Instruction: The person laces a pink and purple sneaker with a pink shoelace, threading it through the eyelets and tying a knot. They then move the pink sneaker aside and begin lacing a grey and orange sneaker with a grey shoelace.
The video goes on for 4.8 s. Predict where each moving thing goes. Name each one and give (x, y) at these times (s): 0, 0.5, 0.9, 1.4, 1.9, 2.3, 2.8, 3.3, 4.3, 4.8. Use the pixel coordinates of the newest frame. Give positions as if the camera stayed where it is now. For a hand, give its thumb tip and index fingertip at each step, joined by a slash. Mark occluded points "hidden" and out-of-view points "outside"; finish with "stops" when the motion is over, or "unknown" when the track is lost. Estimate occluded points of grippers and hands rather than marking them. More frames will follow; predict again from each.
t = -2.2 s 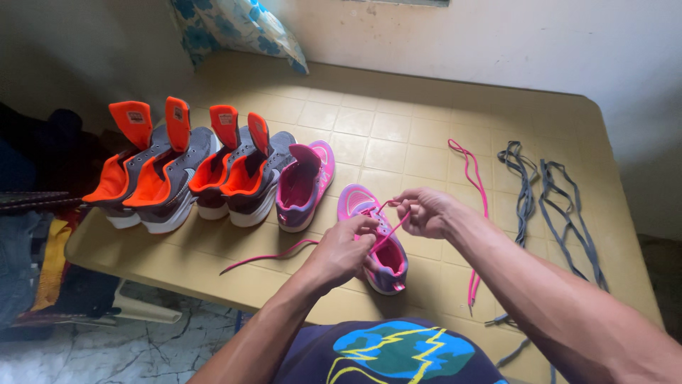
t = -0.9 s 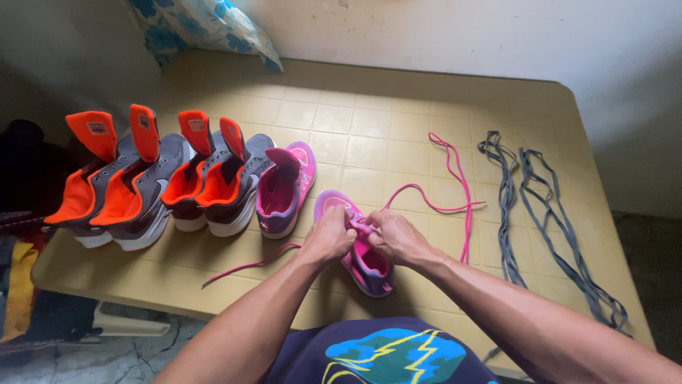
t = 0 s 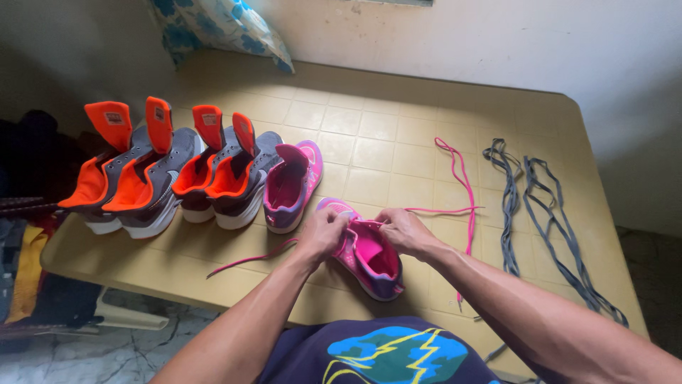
pink and purple sneaker: (362, 250) (362, 244) (366, 244) (356, 234) stops
pink shoelace: (360, 222) (345, 224) (354, 220) (356, 219) (355, 220) (350, 225) (349, 228) (345, 234) (353, 221) (361, 217)
left hand: (347, 218)/(342, 231) (333, 218)/(331, 227) (346, 224)/(342, 228) (358, 231)/(353, 234) (349, 221)/(335, 238) (342, 218)/(344, 231) (340, 227)/(344, 246) (335, 230)/(338, 241) (346, 228)/(354, 241) (362, 212)/(369, 220)
right hand: (384, 230)/(377, 226) (393, 221)/(389, 222) (389, 229)/(390, 215) (359, 226)/(355, 234) (352, 237)/(348, 248) (364, 223)/(351, 236) (348, 235)/(345, 245) (342, 243)/(342, 260) (418, 180)/(403, 187) (384, 194)/(373, 218)

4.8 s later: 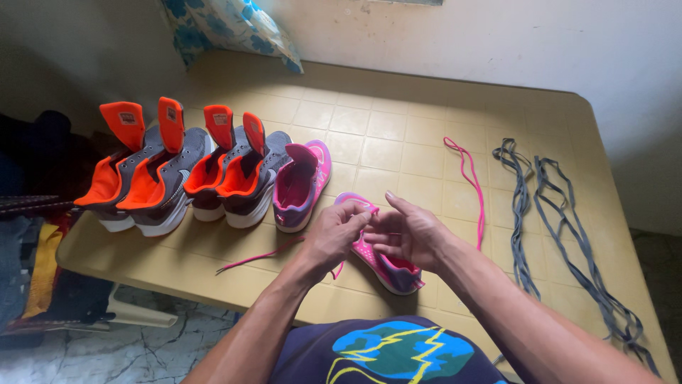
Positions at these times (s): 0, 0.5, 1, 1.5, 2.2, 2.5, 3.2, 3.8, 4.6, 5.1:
pink shoelace: (368, 219) (361, 210) (387, 214) (362, 209) (330, 203) (311, 240) (334, 239) (314, 248) (366, 208) (384, 201)
left hand: (369, 214)/(375, 222) (362, 203)/(369, 211) (375, 223)/(386, 233) (350, 214)/(355, 221) (300, 214)/(308, 210) (286, 216)/(289, 218) (330, 245)/(325, 225) (366, 261)/(363, 239) (373, 230)/(373, 215) (377, 215)/(382, 203)
right hand: (390, 196)/(380, 220) (405, 156)/(391, 163) (429, 171)/(421, 171) (466, 153)/(455, 155) (420, 186)/(414, 193) (389, 177)/(391, 171) (378, 227)/(365, 219) (385, 213)/(386, 214) (388, 212)/(385, 204) (378, 214)/(374, 223)

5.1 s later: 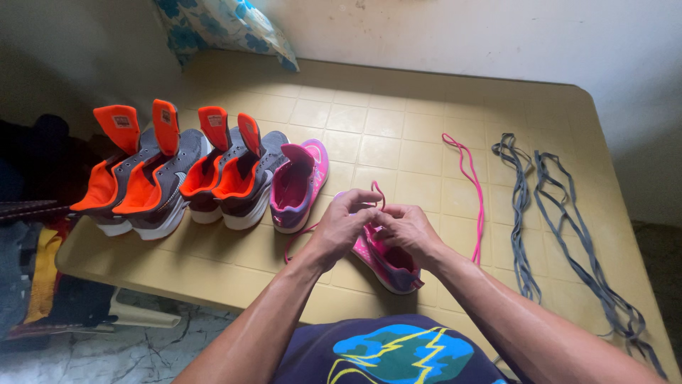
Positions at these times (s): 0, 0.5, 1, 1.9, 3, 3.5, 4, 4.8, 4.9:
pink shoelace: (379, 198) (374, 194) (371, 190) (365, 195) (388, 207) (374, 206) (382, 223) (382, 199) (383, 197)
left hand: (373, 213)/(378, 200) (372, 229)/(375, 226) (370, 210)/(374, 199) (363, 236)/(366, 223) (361, 240)/(365, 248) (297, 200)/(306, 207) (327, 208)/(328, 223) (370, 203)/(365, 186) (375, 209)/(374, 211)
right hand: (374, 211)/(370, 221) (389, 192)/(381, 205) (382, 216)/(375, 211) (382, 189)/(373, 193) (423, 166)/(415, 171) (414, 203)/(412, 195) (422, 209)/(417, 203) (391, 190)/(392, 200) (391, 190)/(390, 201)

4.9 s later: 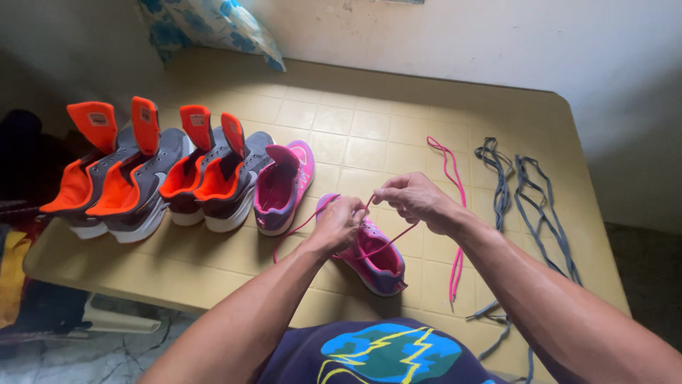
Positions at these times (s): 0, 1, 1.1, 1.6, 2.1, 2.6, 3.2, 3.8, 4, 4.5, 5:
pink and purple sneaker: (368, 246) (364, 245) (363, 246) (360, 246) (357, 246) (360, 248) (381, 236) (378, 243) stops
pink shoelace: (371, 201) (372, 193) (371, 190) (367, 196) (355, 215) (322, 231) (309, 210) (315, 208) (313, 230) (331, 233) (330, 206)
left hand: (363, 213)/(361, 214) (335, 204)/(330, 207) (334, 203)/(328, 208) (335, 242)/(327, 236) (326, 232)/(322, 233) (309, 232)/(304, 236) (261, 202)/(266, 212) (289, 195)/(286, 211) (279, 197)/(291, 218) (332, 217)/(334, 206) (322, 185)/(333, 193)
right hand: (379, 194)/(378, 205) (455, 171)/(460, 182) (458, 160)/(466, 176) (418, 168)/(420, 176) (367, 218)/(376, 196) (373, 227)/(367, 214) (386, 217)/(390, 200) (355, 214)/(357, 213) (343, 210)/(347, 209) (318, 203)/(322, 206) (350, 194)/(340, 183)

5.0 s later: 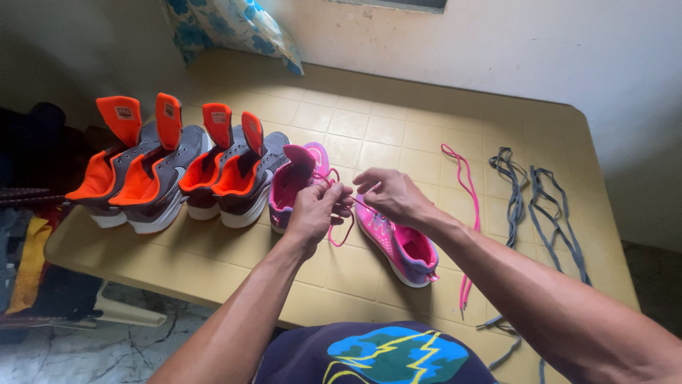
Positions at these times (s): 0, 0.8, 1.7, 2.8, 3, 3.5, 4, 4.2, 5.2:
pink shoelace: (346, 205) (338, 212) (326, 207) (346, 192) (340, 189) (341, 169) (347, 148) (343, 161) (352, 164)
left hand: (340, 184)/(350, 192) (344, 208)/(342, 210) (306, 191)/(309, 193) (342, 203)/(346, 191) (326, 194)/(332, 197) (319, 156)/(330, 162) (339, 163)/(338, 169) (366, 185)/(364, 173) (362, 202)/(372, 217)
right hand: (366, 195)/(357, 184) (350, 212)/(351, 212) (350, 225)/(350, 224) (355, 185)/(346, 189) (361, 188)/(354, 194) (370, 192)/(369, 187) (359, 152)/(356, 163) (359, 136)/(349, 142) (363, 101)/(356, 108)

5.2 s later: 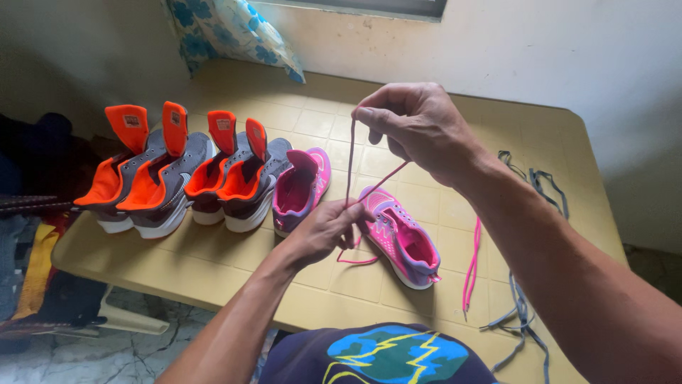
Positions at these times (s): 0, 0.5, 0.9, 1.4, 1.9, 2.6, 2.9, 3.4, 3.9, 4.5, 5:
pink shoelace: (351, 171) (341, 164) (353, 173) (365, 174) (368, 182) (373, 173) (376, 183) (376, 187) (389, 194) (415, 209) (406, 228)
left hand: (361, 208)/(372, 222) (330, 203)/(332, 227) (304, 208)/(305, 228) (300, 207)/(311, 228) (307, 217)/(316, 238) (314, 223)/(323, 245) (304, 210)/(312, 230) (292, 205)/(300, 224) (322, 229)/(326, 249) (322, 238)/(324, 256) (305, 260)/(307, 277)
right hand: (360, 110)/(354, 117) (371, 115)/(368, 121) (413, 97)/(415, 117) (441, 122)/(428, 127) (441, 113)/(429, 121) (457, 110)/(449, 110) (468, 139)/(461, 139) (467, 158)/(457, 159) (482, 140)/(475, 140) (545, 144)/(541, 147) (531, 155)/(528, 156)

